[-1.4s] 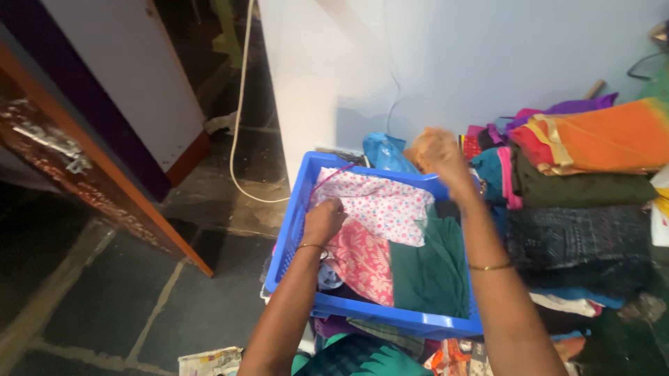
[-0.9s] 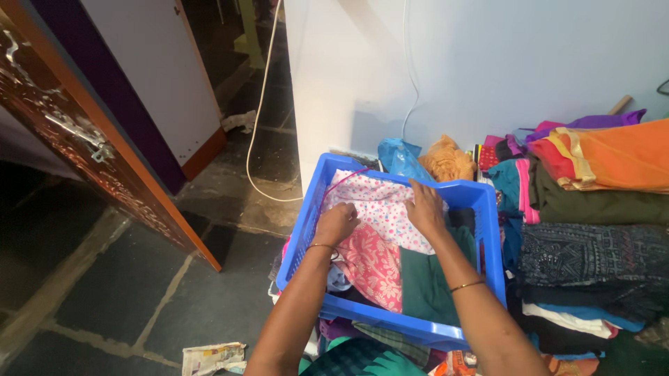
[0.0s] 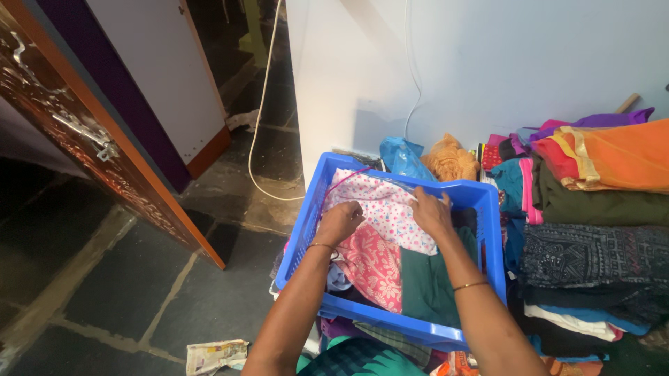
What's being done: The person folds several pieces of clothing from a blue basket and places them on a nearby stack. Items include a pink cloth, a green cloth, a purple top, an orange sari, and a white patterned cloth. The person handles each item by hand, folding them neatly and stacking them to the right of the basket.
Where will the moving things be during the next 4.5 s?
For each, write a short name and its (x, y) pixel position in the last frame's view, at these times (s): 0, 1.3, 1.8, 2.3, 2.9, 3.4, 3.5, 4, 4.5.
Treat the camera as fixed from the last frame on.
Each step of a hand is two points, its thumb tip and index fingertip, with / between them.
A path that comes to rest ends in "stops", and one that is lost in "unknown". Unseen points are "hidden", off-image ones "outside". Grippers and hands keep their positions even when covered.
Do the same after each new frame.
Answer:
white floral patterned cloth: (384, 209) (389, 204) (396, 218) (400, 195) (376, 223) (373, 219) (373, 219) (376, 218) (373, 199)
left hand: (362, 218)/(358, 214) (338, 196)/(340, 182) (356, 192)/(354, 185) (371, 216)/(369, 219) (367, 215)/(369, 193) (365, 197)/(375, 181) (362, 196)/(374, 182) (342, 184)/(356, 178) (370, 200)/(375, 191)
right hand: (411, 201)/(416, 195) (424, 187)/(418, 175) (393, 217)/(399, 190) (417, 182)/(421, 167) (400, 208)/(393, 190) (386, 197)/(387, 185) (385, 199)/(391, 183) (389, 200)/(386, 190) (375, 215)/(373, 195)

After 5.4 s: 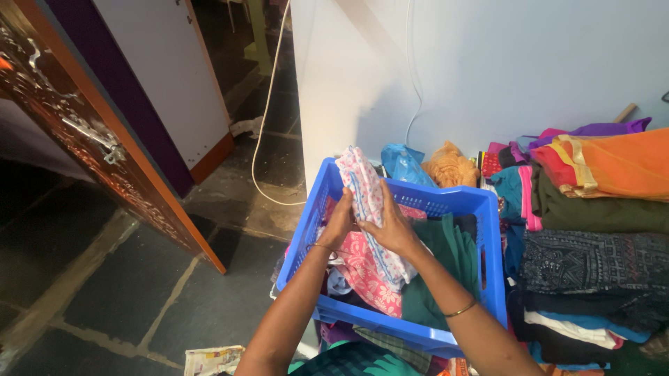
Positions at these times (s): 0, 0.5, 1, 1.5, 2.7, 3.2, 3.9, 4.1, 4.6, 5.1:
white floral patterned cloth: (371, 213) (371, 212) (372, 214) (366, 215) (379, 205) (375, 215) (379, 199) (396, 188) (409, 186) (410, 187)
left hand: (348, 188)/(365, 184) (369, 211)/(363, 188) (368, 203)/(363, 188) (354, 194)/(358, 189) (368, 202)/(363, 184) (361, 197)/(350, 180) (369, 202)/(356, 183) (378, 221)/(374, 201) (378, 216)/(377, 214) (379, 219)/(373, 221)
right hand: (362, 224)/(386, 181) (357, 229)/(383, 182) (375, 213)/(378, 184) (365, 214)/(371, 188) (397, 196)/(395, 183) (389, 196)/(388, 190) (391, 196)/(395, 180) (408, 187)/(415, 171) (421, 182)/(432, 166) (422, 182)/(435, 166)

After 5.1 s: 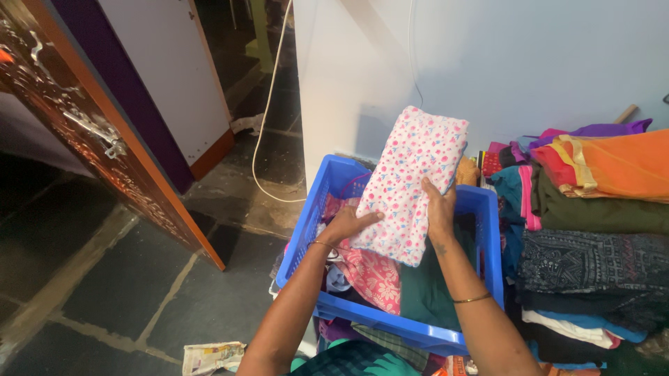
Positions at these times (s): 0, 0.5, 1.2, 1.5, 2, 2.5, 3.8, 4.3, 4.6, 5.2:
white floral patterned cloth: (412, 185) (412, 186) (414, 184) (417, 184) (421, 182) (422, 182) (421, 184) (425, 182) (423, 182) (428, 178)
left hand: (380, 217)/(375, 219) (381, 221)/(375, 217) (378, 231)/(378, 209) (377, 237)/(375, 229) (372, 244)/(365, 240) (369, 239)/(370, 237) (370, 235)/(371, 237) (369, 236)/(368, 236) (367, 241)/(364, 241) (354, 234)/(357, 233)
right hand: (424, 181)/(437, 165) (424, 181)/(436, 167) (426, 181)/(443, 163) (431, 179)/(445, 163) (435, 178)/(453, 163) (435, 178)/(451, 164) (435, 179)/(450, 164) (438, 179)/(463, 162) (437, 179)/(454, 162) (441, 177)/(463, 160)

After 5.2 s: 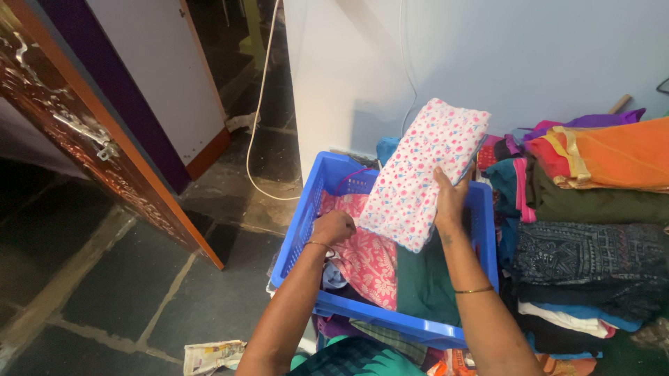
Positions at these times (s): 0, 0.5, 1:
white floral patterned cloth: (422, 173) (430, 173) (468, 161)
right hand: (435, 172)/(457, 154) (444, 169)/(463, 156) (487, 160)/(503, 145)

